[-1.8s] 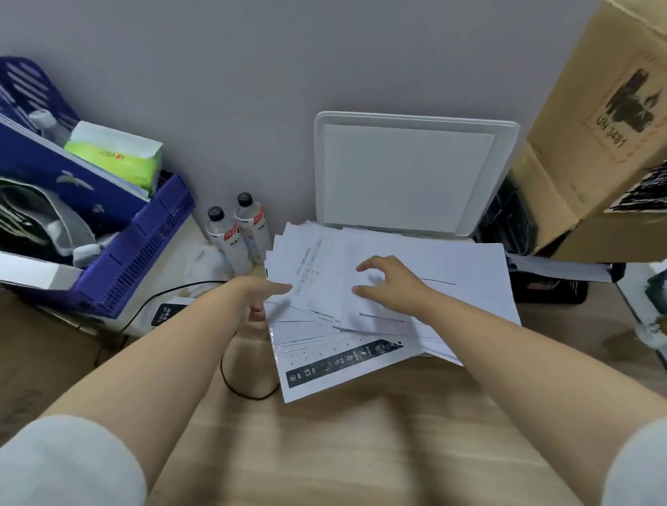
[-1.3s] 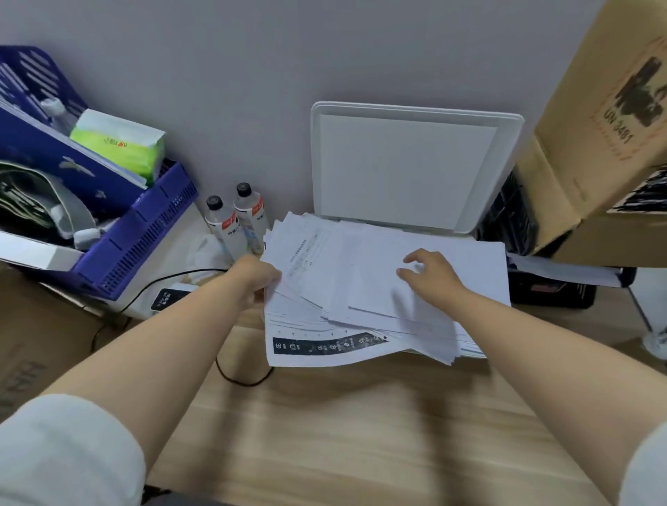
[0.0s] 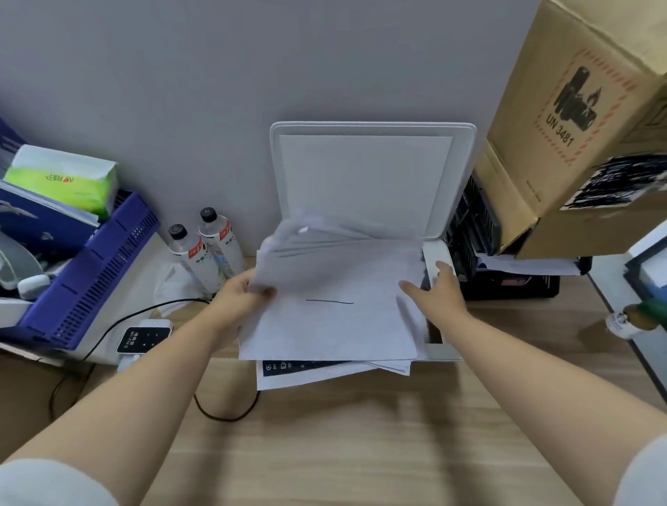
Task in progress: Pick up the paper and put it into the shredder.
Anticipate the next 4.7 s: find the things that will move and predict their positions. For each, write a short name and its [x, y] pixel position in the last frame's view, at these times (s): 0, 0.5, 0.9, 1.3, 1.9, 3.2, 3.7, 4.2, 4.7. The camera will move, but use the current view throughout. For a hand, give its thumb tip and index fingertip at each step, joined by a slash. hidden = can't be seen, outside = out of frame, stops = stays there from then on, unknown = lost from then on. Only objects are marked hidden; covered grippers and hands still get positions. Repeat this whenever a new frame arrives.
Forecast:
stack of white paper: [336, 297] [364, 212] [372, 245] [408, 298] [393, 413] [404, 410] [468, 427] [567, 386] [588, 364]
left hand: [278, 294]/[283, 280] [292, 236]/[290, 219] [298, 261]/[299, 246] [322, 322]/[329, 297] [329, 423]/[324, 393] [343, 419]/[341, 385] [408, 394]/[403, 370] [477, 325]/[469, 320] [460, 281]/[488, 258]
right hand: [400, 281]/[435, 263] [441, 247]/[443, 231] [448, 280]/[455, 261] [501, 328]/[504, 300] [473, 430]/[475, 405] [477, 431]/[472, 404] [554, 452]/[532, 419] [633, 438]/[619, 418] [649, 413]/[641, 399]

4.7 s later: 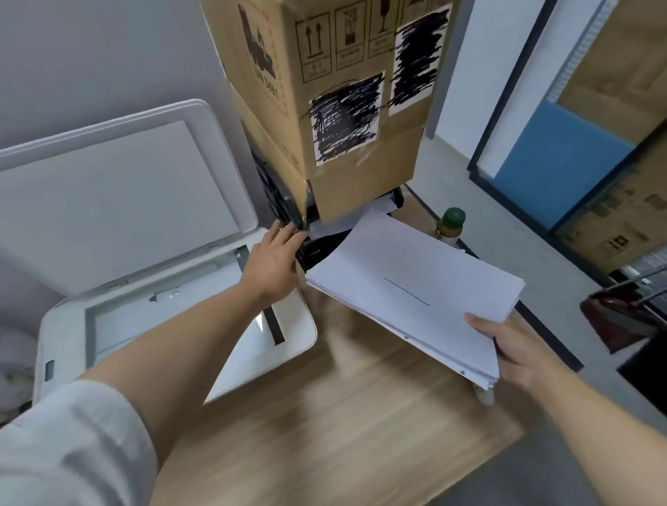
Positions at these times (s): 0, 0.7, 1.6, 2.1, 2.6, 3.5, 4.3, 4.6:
stack of white paper: [415, 292] [402, 253] [407, 246] [405, 247] [395, 246] [404, 244] [400, 257] [402, 236]
left hand: [284, 266]/[304, 230] [302, 274]/[299, 234] [304, 283]/[299, 234] [306, 257]/[300, 239] [322, 238]/[329, 233] [345, 236]/[348, 223] [324, 235]/[337, 231] [307, 224]/[329, 216]
right hand: [464, 314]/[458, 303] [437, 272]/[431, 269] [440, 265]/[439, 258] [437, 269]/[436, 262] [422, 268]/[420, 262] [426, 273]/[420, 271] [444, 273]/[436, 265] [434, 257]/[433, 252]

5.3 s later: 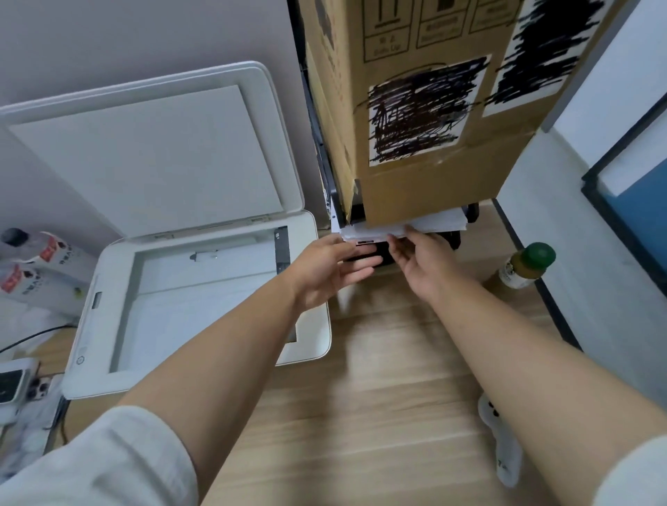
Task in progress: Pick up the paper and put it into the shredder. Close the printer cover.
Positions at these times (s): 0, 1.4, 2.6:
stack of white paper: [404, 224] [342, 257] [342, 257]
white printer cover: [167, 157] [114, 240] [176, 313]
left hand: [356, 247]/[356, 245] [19, 244]/[27, 243] [150, 355]/[152, 321]
right hand: [401, 227]/[401, 224] [274, 197]/[273, 204] [274, 348]/[285, 308]

